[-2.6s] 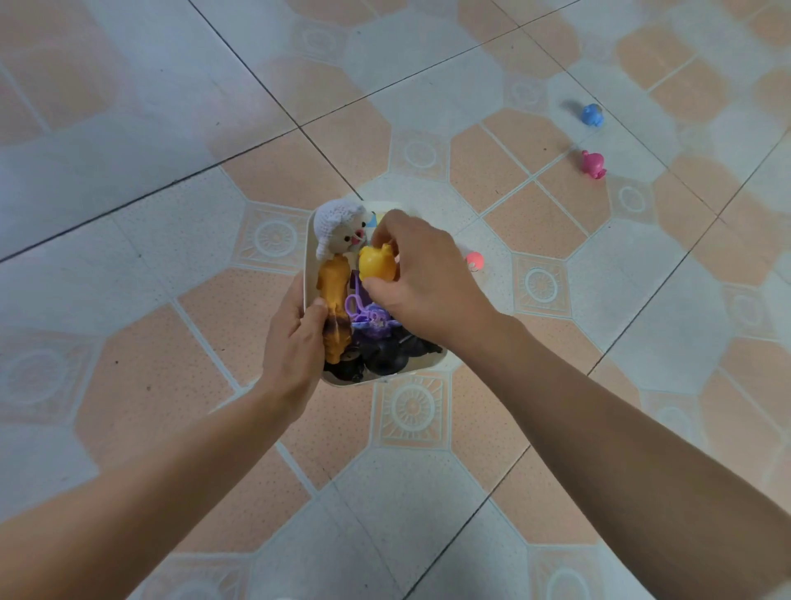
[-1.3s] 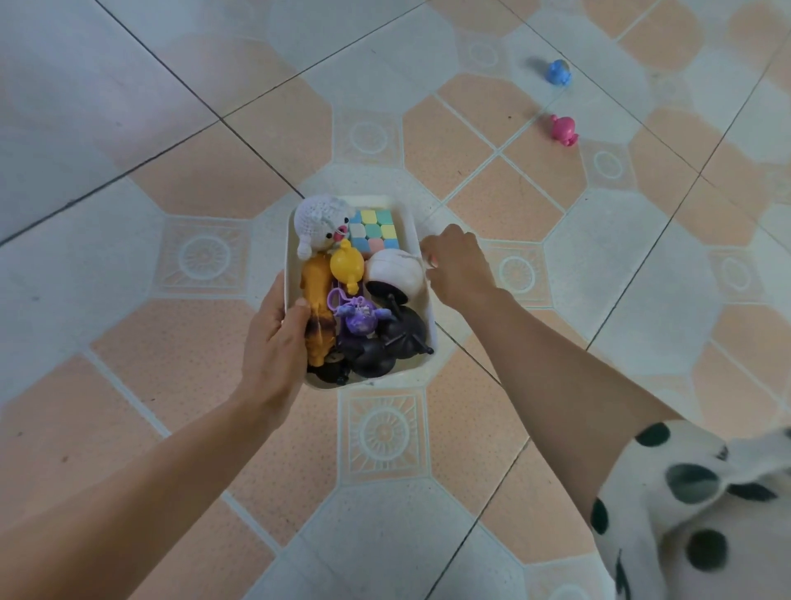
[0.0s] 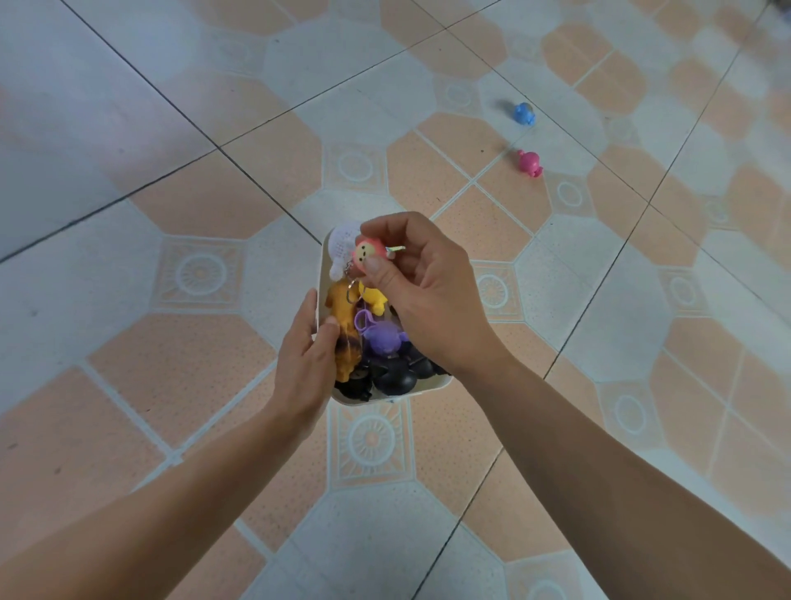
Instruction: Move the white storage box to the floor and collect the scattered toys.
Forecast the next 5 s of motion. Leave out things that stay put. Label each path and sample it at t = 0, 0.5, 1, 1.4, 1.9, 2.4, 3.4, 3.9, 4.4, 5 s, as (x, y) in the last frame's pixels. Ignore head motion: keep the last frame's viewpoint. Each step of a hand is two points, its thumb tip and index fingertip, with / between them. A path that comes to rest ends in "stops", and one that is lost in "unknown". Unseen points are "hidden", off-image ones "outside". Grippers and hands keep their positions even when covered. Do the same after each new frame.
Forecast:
white storage box: (381, 322) (379, 303) (374, 272) (420, 183) (502, 146) (494, 156) (524, 151) (511, 141) (513, 138) (512, 134)
yellow round toy: (373, 297) (370, 270) (367, 242) (413, 150) (494, 124) (486, 137) (516, 134) (503, 124) (506, 122) (503, 115)
small coral-pink keychain doll: (368, 254) (339, 274) (327, 247) (371, 147) (465, 128) (461, 143) (491, 138) (479, 129) (482, 126) (478, 120)
pink round toy: (530, 163) (530, 163) (530, 163) (530, 163) (530, 163) (528, 157) (542, 108) (537, 96) (537, 93) (537, 79)
left hand: (331, 317)/(329, 286) (332, 302)/(330, 273) (320, 267)/(315, 237) (362, 172)/(355, 144) (464, 146)/(471, 126) (466, 158)/(467, 145) (491, 157)/(501, 131) (483, 144)/(485, 125) (487, 143)/(486, 122) (485, 136)/(481, 119)
right hand: (368, 257)/(363, 232) (336, 280)/(336, 261) (365, 195)/(364, 181) (498, 117)/(487, 120) (563, 140)/(557, 133) (522, 158)/(525, 156) (540, 112)/(528, 104) (540, 111)/(536, 98) (527, 117)/(523, 103) (546, 120)/(533, 95)

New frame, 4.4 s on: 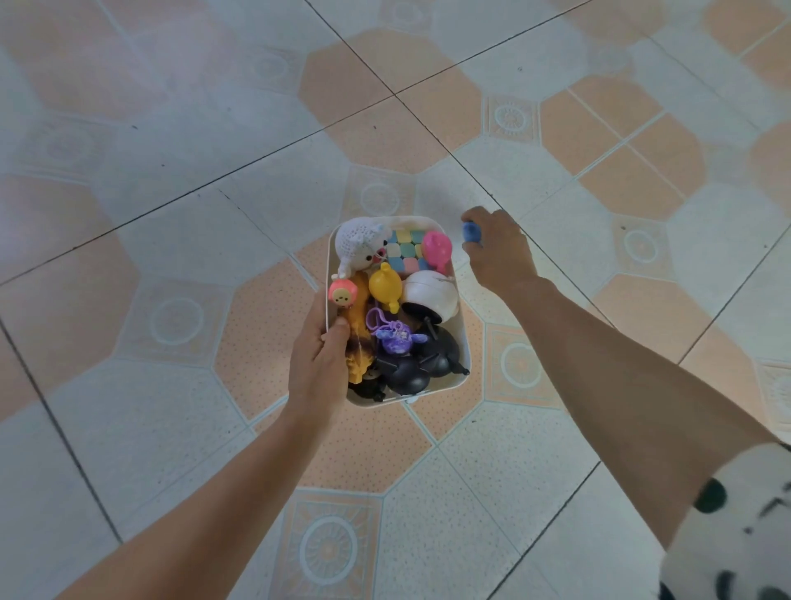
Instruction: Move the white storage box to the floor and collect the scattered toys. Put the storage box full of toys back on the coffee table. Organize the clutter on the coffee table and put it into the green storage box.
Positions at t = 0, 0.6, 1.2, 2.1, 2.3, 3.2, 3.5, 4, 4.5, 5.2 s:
white storage box: (395, 312) (378, 316) (279, 326) hidden hidden hidden hidden hidden hidden hidden
yellow round toy: (386, 286) (357, 292) (220, 312) hidden hidden hidden hidden hidden hidden hidden
small coral-pink keychain doll: (342, 292) (309, 303) (155, 335) hidden hidden hidden hidden hidden hidden hidden
pink round toy: (436, 249) (415, 244) (285, 239) hidden hidden hidden hidden hidden hidden hidden
blue round toy: (471, 231) (397, 309) (286, 331) hidden hidden hidden hidden hidden hidden hidden
left hand: (344, 322)/(354, 284) (314, 331)/(327, 293) (170, 361)/(191, 317) unknown
right hand: (472, 239)/(469, 217) (400, 335)/(374, 293) (247, 358)/(238, 295) unknown

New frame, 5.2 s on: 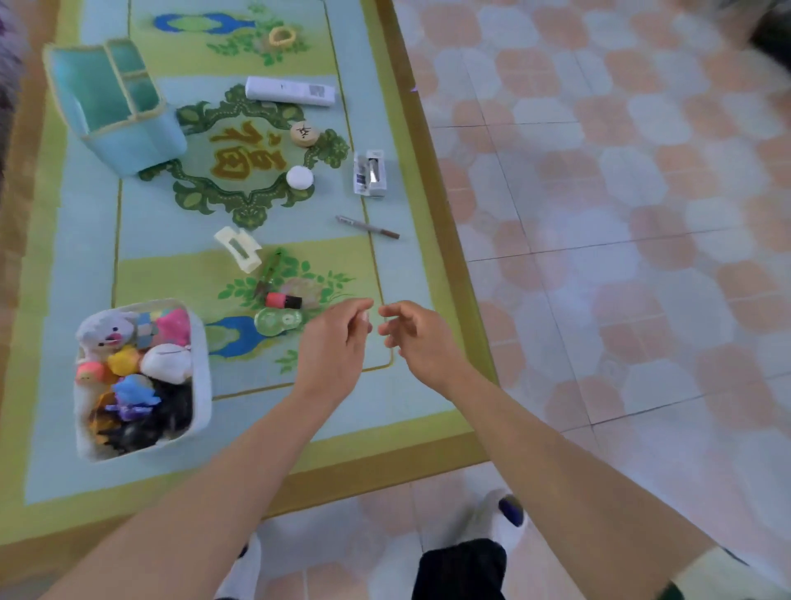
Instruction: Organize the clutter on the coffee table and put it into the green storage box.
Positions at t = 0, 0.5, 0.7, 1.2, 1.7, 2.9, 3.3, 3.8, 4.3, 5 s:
green storage box with compartments: (114, 105) (114, 105) (114, 105) (114, 105) (114, 105) (149, 94) (212, 104) (221, 128) (236, 131) (259, 80)
white remote control: (290, 92) (290, 92) (290, 92) (290, 92) (290, 92) (290, 92) (290, 92) (290, 92) (282, 73) outside
left hand: (358, 309)/(367, 298) (515, 254)/(510, 265) (475, 220)/(472, 234) (339, 105)/(344, 138) (204, 69)/(231, 107) (135, 76)/(132, 86) (194, 98)/(193, 108) (214, 126)/(206, 124) (229, 129)/(222, 130) (245, 82)/(249, 63)
right hand: (397, 323)/(380, 318) (558, 247)/(544, 257) (533, 208)/(526, 218) (381, 98)/(377, 111) (243, 71)/(242, 78) (198, 75)/(176, 79) (235, 49)/(210, 57) (266, 64)/(267, 60) (286, 83)/(284, 68) outside

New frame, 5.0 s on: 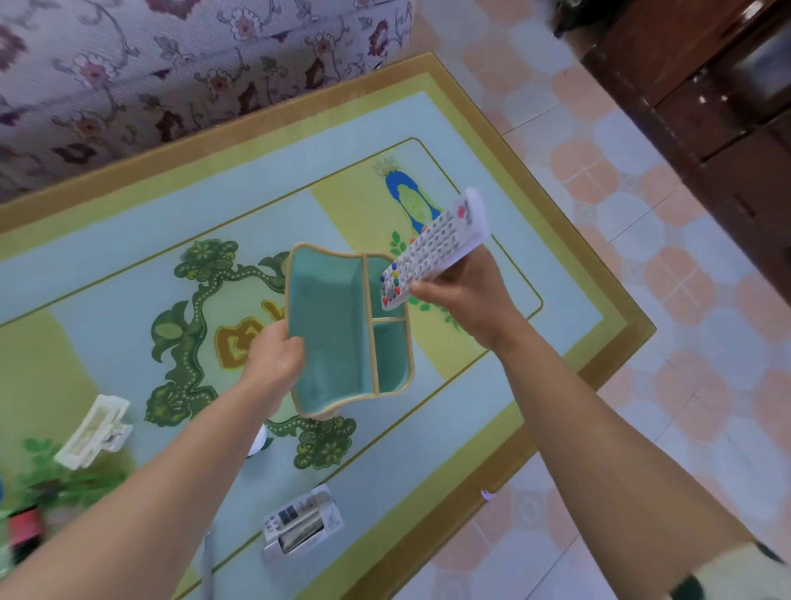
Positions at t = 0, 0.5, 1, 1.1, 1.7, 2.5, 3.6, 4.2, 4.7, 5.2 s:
green storage box with compartments: (347, 328) (375, 326) (376, 303) (379, 302) (376, 300) (249, 302) (215, 337) (215, 352) (199, 395) (73, 560)
white remote control: (433, 249) (427, 274) (420, 256) (413, 255) (405, 251) (272, 247) (218, 276) (216, 288) (197, 337) (54, 503)
yellow coil hair tie: (454, 296) (454, 296) (454, 296) (455, 295) (452, 299) (246, 356) (239, 368) (236, 381) (184, 472) (118, 590)
round wooden chess piece: (323, 402) (323, 402) (323, 402) (323, 402) (323, 402) (323, 402) (319, 404) (328, 354) (113, 416) outside
left hand: (295, 341)/(318, 335) (323, 337)/(345, 325) (331, 318)/(349, 306) (334, 317)/(352, 306) (332, 316)/(350, 302) (200, 347)/(217, 327) (170, 388)/(181, 366) (166, 405)/(180, 381) (152, 453)/(173, 433) outside
right hand: (414, 290)/(417, 249) (406, 304)/(419, 262) (478, 293)/(474, 271) (474, 298)/(466, 279) (477, 297)/(473, 292) (268, 337)/(248, 341) (321, 428)/(317, 387) (325, 378)/(321, 326) (118, 442)/(107, 400) (27, 553)/(9, 533)

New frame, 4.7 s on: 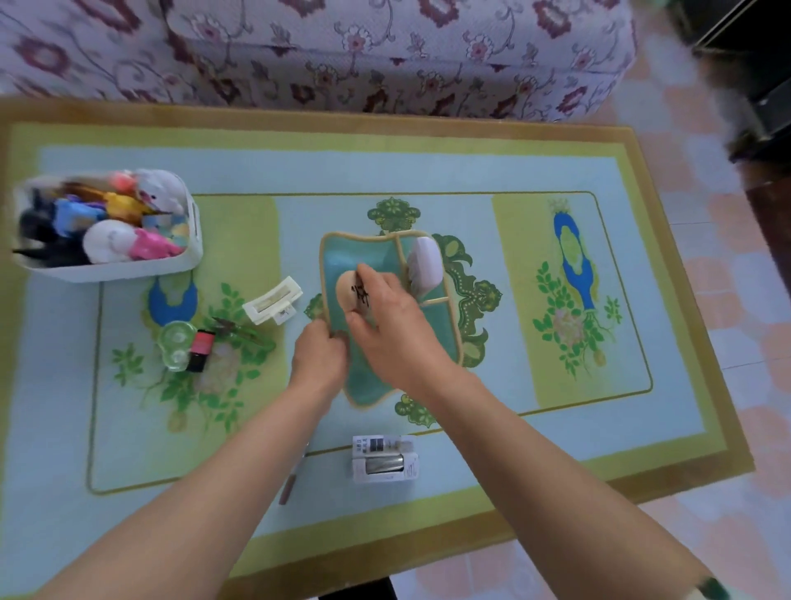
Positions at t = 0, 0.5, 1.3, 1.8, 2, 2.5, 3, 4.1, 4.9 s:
green storage box with compartments: (388, 309) (265, 381) (62, 412) (74, 405) (77, 399) (79, 395) (64, 390) (66, 386) (58, 404)
white remote control: (424, 265) (301, 327) (12, 353) (104, 321) (109, 319) (116, 328) (111, 301) (111, 312) (91, 328)
yellow coil hair tie: (328, 367) (244, 432) (70, 453) (78, 441) (80, 434) (82, 433) (75, 427) (82, 429) (74, 437)
round wooden chess piece: (353, 291) (219, 334) (1, 405) (24, 392) (27, 385) (28, 384) (20, 374) (19, 379) (4, 396)
green correction tape: (177, 345) (177, 345) (177, 345) (177, 345) (175, 332) (170, 297) outside (51, 428) (37, 443)
left hand: (344, 334)/(354, 329) (200, 420)/(221, 404) (3, 470)/(25, 453) (11, 456)/(32, 439) (12, 449)/(34, 432) (14, 446)/(33, 425) (10, 436)/(44, 413) (18, 442)/(36, 419) outside/(18, 439)
right hand: (354, 310)/(353, 278) (234, 360)/(225, 340) (56, 343)/(22, 339) (162, 312)/(150, 309) (181, 340)/(179, 323) (153, 316)/(165, 278) outside (47, 422)/(32, 417) (148, 378)/(156, 360)

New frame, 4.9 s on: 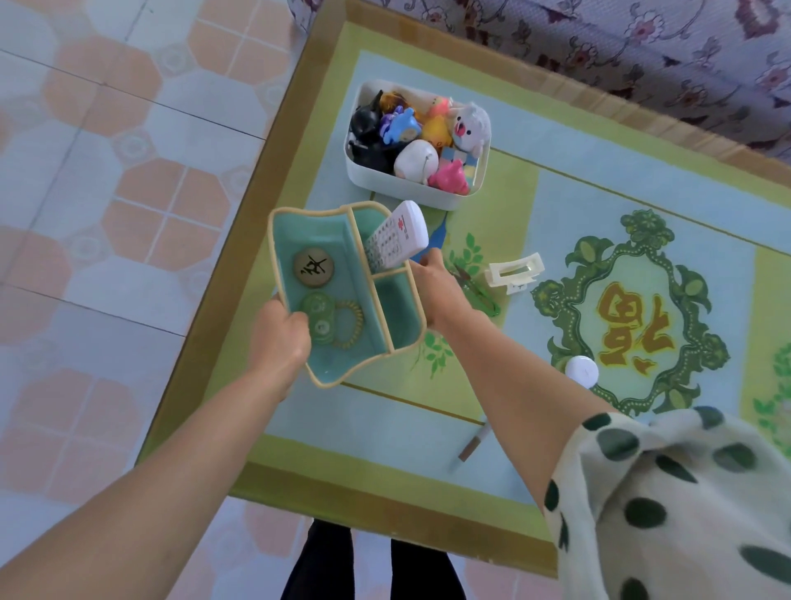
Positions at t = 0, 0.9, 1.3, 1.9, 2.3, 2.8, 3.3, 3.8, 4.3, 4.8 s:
green storage box with compartments: (347, 291) (363, 282) (375, 289) (384, 281) (404, 280) (407, 282) (409, 283) (441, 276) (433, 281) (425, 276)
white remote control: (397, 236) (419, 223) (431, 236) (439, 229) (450, 224) (450, 224) (449, 224) (497, 221) (484, 228) (479, 221)
yellow coil hair tie: (344, 324) hidden hidden (379, 320) (400, 313) (405, 313) (409, 315) hidden hidden hidden
round wooden chess piece: (313, 266) (323, 262) (333, 269) (349, 259) (369, 257) (371, 260) (372, 262) (400, 254) (391, 263) (394, 256)
green correction tape: (319, 317) (329, 307) (339, 310) (355, 308) (378, 305) (382, 307) (387, 310) (409, 300) stops
pink nail polish bottle with black cap: hidden (348, 344) (359, 346) (371, 349) (393, 340) (399, 342) (404, 345) (432, 344) (423, 349) (425, 339)
thin green hair clip: (475, 288) (475, 288) (475, 288) hidden hidden hidden (514, 266) (425, 273) (423, 270) (422, 267)
left hand: (296, 317)/(314, 307) (316, 320)/(324, 305) (320, 326)/(332, 311) (335, 317)/(344, 307) (354, 313)/(365, 302) (359, 315)/(369, 303) (362, 317)/(371, 305) (406, 309)/(406, 300) (400, 313)/(400, 301) (387, 311)/(393, 296)
right hand: (393, 296)/(400, 282) (353, 335)/(366, 333) (355, 361)/(355, 358) (425, 305)/(429, 328) (509, 299)/(509, 311) (495, 301)/(483, 300) (523, 297)/(522, 301) (441, 286)/(453, 303) (425, 289)/(418, 285) (491, 281)/(482, 288)

